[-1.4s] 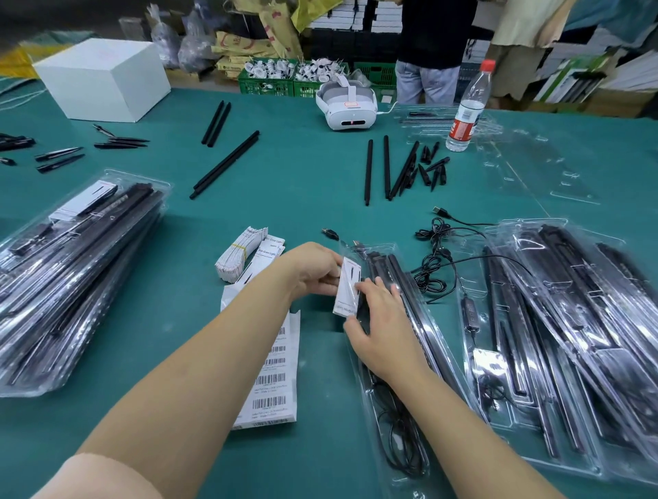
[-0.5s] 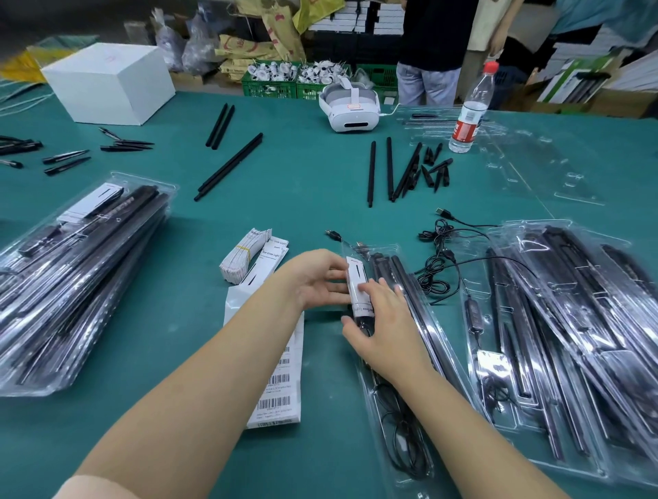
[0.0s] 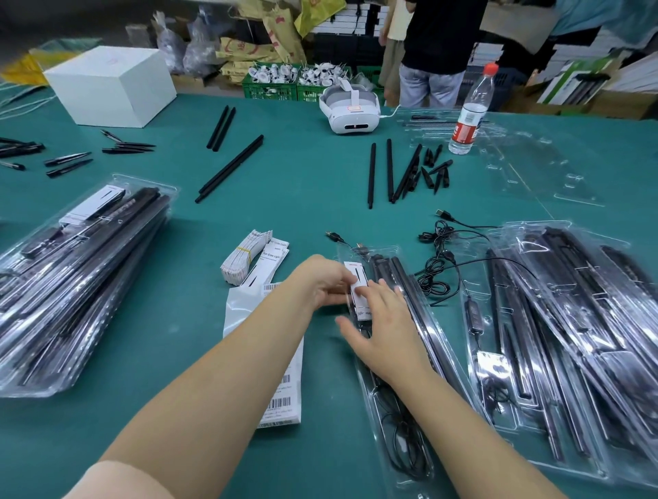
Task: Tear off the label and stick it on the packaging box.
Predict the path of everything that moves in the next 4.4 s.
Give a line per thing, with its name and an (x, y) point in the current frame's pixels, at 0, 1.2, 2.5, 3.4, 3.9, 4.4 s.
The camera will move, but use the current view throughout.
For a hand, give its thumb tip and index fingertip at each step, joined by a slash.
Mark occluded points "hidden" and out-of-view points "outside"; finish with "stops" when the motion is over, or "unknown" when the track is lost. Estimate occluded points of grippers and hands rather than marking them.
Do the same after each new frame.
clear blister package with black rods: (411, 364) (410, 361) (384, 347) (381, 336) (380, 336) (373, 336)
small white instruction card: (358, 289) (355, 292) (328, 294) (336, 289) (335, 287) (328, 285)
left hand: (353, 284)/(350, 278) (353, 272)/(329, 266) (317, 253)/(311, 252) (321, 239)/(318, 244) (321, 238)/(314, 241) (311, 232)/(306, 240)
right hand: (341, 318)/(356, 292) (341, 326)/(356, 304) (329, 235)/(323, 221) (323, 242)/(322, 241) (325, 242)/(322, 245) (325, 223)/(338, 209)

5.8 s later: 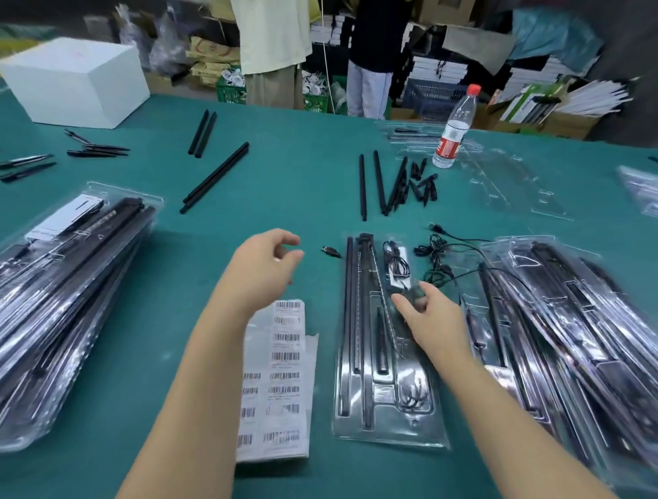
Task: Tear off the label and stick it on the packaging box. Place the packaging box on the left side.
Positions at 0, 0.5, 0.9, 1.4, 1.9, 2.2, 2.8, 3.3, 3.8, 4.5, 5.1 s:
sheet of barcode labels: (276, 376) (263, 382) (276, 373) (266, 349) (286, 345) (287, 339) (289, 347) (287, 344) (280, 346) stops
small barcode sticker: hidden (246, 375) (264, 354) (254, 341) hidden hidden hidden (183, 301) (392, 350) (418, 366) (412, 375)
left hand: (296, 250)/(299, 243) (241, 338)/(218, 306) (247, 327)/(244, 298) (243, 313)/(239, 301) (279, 330)/(282, 310) (285, 335)/(286, 322) (277, 337)/(280, 332) (183, 298)/(182, 297) (398, 356)/(394, 315) (418, 364)/(421, 341) (421, 356)/(419, 358)
right hand: (394, 292)/(418, 280) (391, 303)/(393, 293) (357, 323)/(359, 311) (303, 294)/(291, 312) (306, 315)/(298, 312) (298, 314)/(291, 317) (296, 317)/(291, 320) (294, 317)/(288, 317) (424, 347)/(405, 336) (415, 377)/(422, 349) (416, 380)/(421, 348)

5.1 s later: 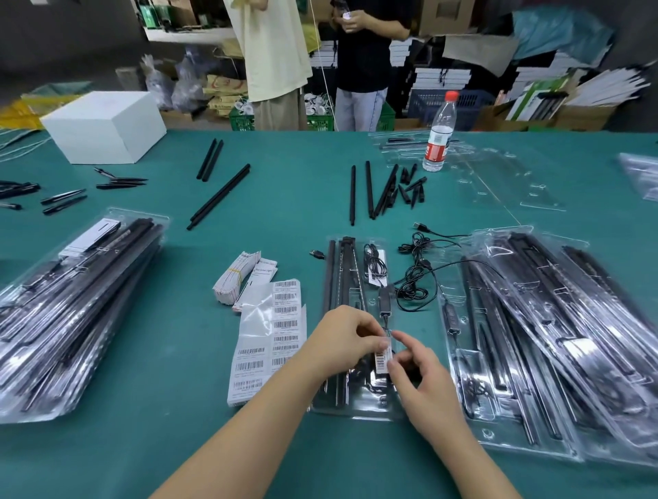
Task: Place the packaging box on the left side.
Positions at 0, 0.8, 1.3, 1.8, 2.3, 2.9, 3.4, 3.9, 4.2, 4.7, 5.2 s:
clear blister package with black rods: (360, 319) (360, 319) (360, 319) (360, 319) (360, 319) (360, 319) (360, 319) (360, 319) (356, 320) (364, 312) (274, 197)
left hand: (389, 340)/(387, 342) (385, 361)/(385, 351) (387, 357)/(385, 347) (383, 358)/(385, 350) (389, 366)/(392, 344) (388, 343)/(382, 334) (389, 384)/(391, 335) (379, 327)/(385, 325) (325, 297)/(313, 293) (361, 284)/(349, 286) (267, 238)/(286, 156)
right hand: (388, 364)/(390, 333) (402, 376)/(393, 332) (392, 373)/(391, 332) (387, 379)/(387, 332) (382, 377)/(385, 334) (384, 378)/(391, 328) (401, 372)/(389, 332) (389, 366)/(383, 345) (393, 363)/(382, 345) (405, 361)/(394, 342) (405, 351)/(396, 344)

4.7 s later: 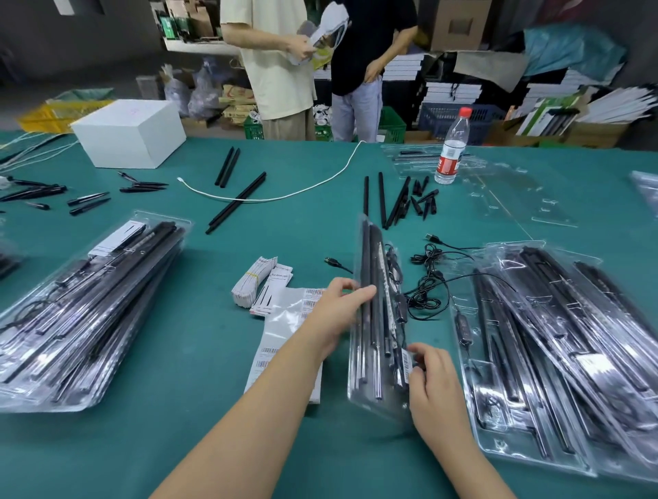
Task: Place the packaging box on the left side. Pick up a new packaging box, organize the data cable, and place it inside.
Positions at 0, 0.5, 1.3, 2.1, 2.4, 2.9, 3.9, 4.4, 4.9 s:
clear blister package with black rods: (378, 319) (302, 206) (68, 300) (86, 293) stops
clear blister package with black rods: (578, 332) (578, 332) (578, 332) (578, 332) (581, 339) (586, 333) (454, 245) (421, 314) (398, 377)
black USB data cable: (426, 295) (426, 295) (426, 295) (426, 295) (426, 295) (416, 295) (364, 223) (310, 234) (288, 277)
left hand: (377, 291)/(364, 293) (291, 244)/(313, 168) (148, 297)/(132, 256) (221, 263)/(222, 249) (404, 327)/(415, 307) (408, 325)/(395, 283) (389, 250)/(402, 264) (279, 232)/(296, 230) (257, 255)/(271, 260)
right hand: (418, 369)/(407, 350) (419, 359)/(409, 352) (413, 368)/(404, 361) (406, 355)/(399, 352) (512, 319)/(555, 282) (520, 330)/(524, 291) (455, 243)/(448, 181) (410, 321)/(403, 259) (326, 339)/(339, 302)

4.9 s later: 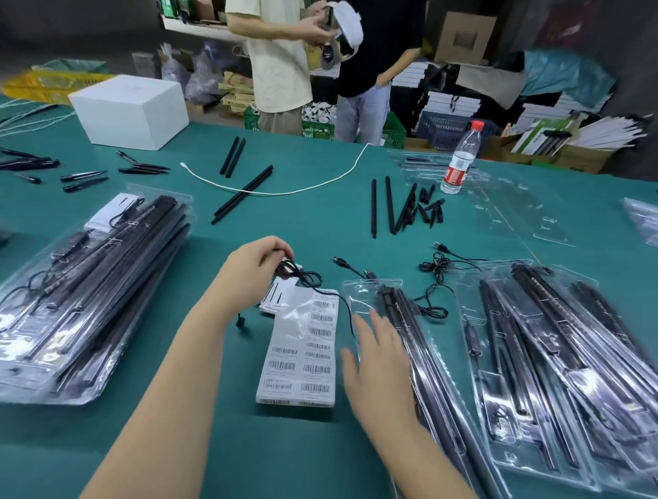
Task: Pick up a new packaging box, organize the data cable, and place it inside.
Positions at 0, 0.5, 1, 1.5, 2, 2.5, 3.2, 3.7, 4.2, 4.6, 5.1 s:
clear blister package with black rods: (422, 386) (402, 373) stops
black USB data cable: (301, 276) (312, 268) (329, 275) (332, 268) (325, 272) (306, 280) (291, 272) (281, 264) (335, 298) (337, 305) (338, 305)
left hand: (276, 251)/(292, 258) (292, 261)/(298, 254) (313, 283)/(327, 257) (308, 285)/(314, 281) (280, 265)/(282, 266) (301, 284)/(300, 278) (305, 286)/(307, 286) (291, 275)/(299, 275) (306, 304)/(326, 290) (318, 299)/(330, 291) (319, 309)/(329, 298)
right hand: (344, 342)/(357, 306) (320, 277)/(311, 287) (325, 270)/(323, 286) (327, 263)/(321, 270) (317, 269)/(313, 275) (305, 275)/(299, 283) (301, 276)/(281, 259) (316, 293)/(308, 295) (340, 297)/(331, 295) stops

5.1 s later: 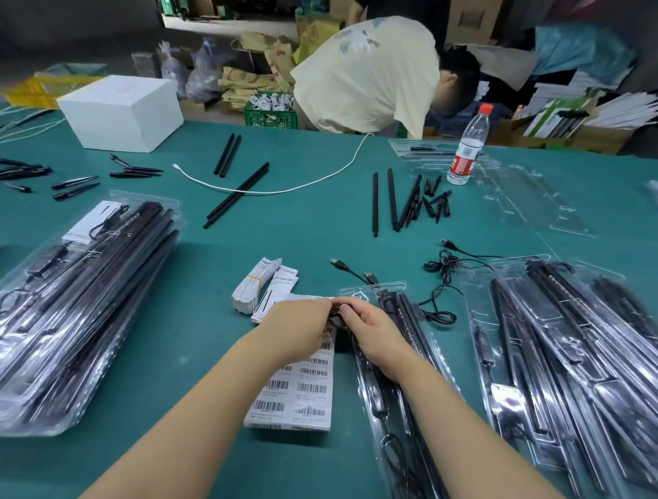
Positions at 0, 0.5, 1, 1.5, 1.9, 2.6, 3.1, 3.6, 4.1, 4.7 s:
black USB data cable: (335, 314) (330, 315) (330, 320) (324, 315) (335, 308) (353, 332) (358, 332) (364, 326) (360, 330) (358, 326)
left hand: (315, 318)/(325, 306) (316, 316)/(312, 311) (327, 325)/(314, 342) (323, 318)/(317, 334) (331, 320)/(339, 332) (353, 314)/(360, 329) (357, 332)/(354, 333) (355, 326)/(357, 326) (347, 320)/(350, 323) (342, 312)/(340, 321)
right hand: (340, 308)/(326, 302) (329, 322)/(321, 315) (336, 324)/(322, 315) (339, 306)/(343, 288) (359, 347)/(370, 305) (363, 343)/(366, 304) (364, 341)/(366, 303) (356, 347)/(363, 310) (355, 349)/(362, 312) (357, 340)/(362, 317)

